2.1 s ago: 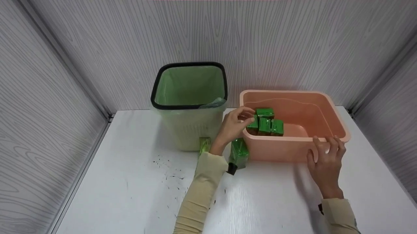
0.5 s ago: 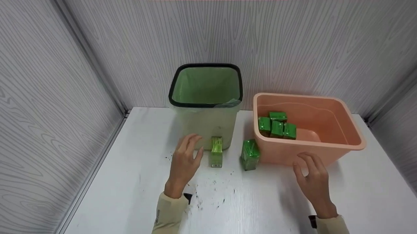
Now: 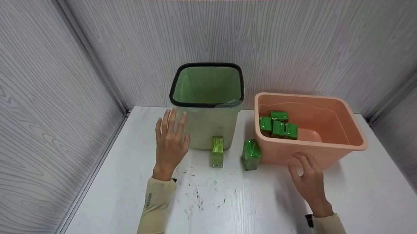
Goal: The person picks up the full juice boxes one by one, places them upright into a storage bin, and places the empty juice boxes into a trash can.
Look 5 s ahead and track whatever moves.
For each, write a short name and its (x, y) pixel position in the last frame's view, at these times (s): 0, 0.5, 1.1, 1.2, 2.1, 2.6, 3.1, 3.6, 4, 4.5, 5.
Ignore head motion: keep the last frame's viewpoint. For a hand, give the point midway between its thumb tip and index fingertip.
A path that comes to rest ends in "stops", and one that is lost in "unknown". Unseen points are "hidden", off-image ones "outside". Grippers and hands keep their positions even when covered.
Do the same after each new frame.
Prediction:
green juice box: (251, 155) (251, 155) (251, 155) (251, 155) (250, 152) (243, 158) (238, 160) (239, 151) (240, 143) (243, 129) (243, 109)
left hand: (184, 120) (183, 110) stops
right hand: (288, 156) (280, 155) (262, 154) (260, 153) (249, 153) (248, 153) (246, 153) (250, 144) (253, 137) (257, 124) (255, 105)

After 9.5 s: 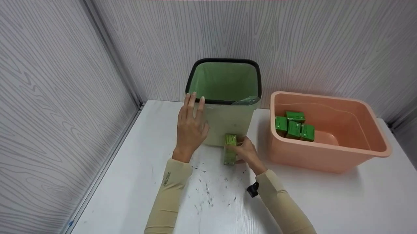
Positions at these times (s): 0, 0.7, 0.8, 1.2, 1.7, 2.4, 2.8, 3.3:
yellow and green pear juice box: (230, 150) (231, 156) (232, 156) (233, 154) (237, 148) (241, 136) (241, 131) (246, 110)
right hand: (229, 139) (243, 146) (244, 146) (246, 145) (253, 138) (257, 127) (258, 123) (264, 105)

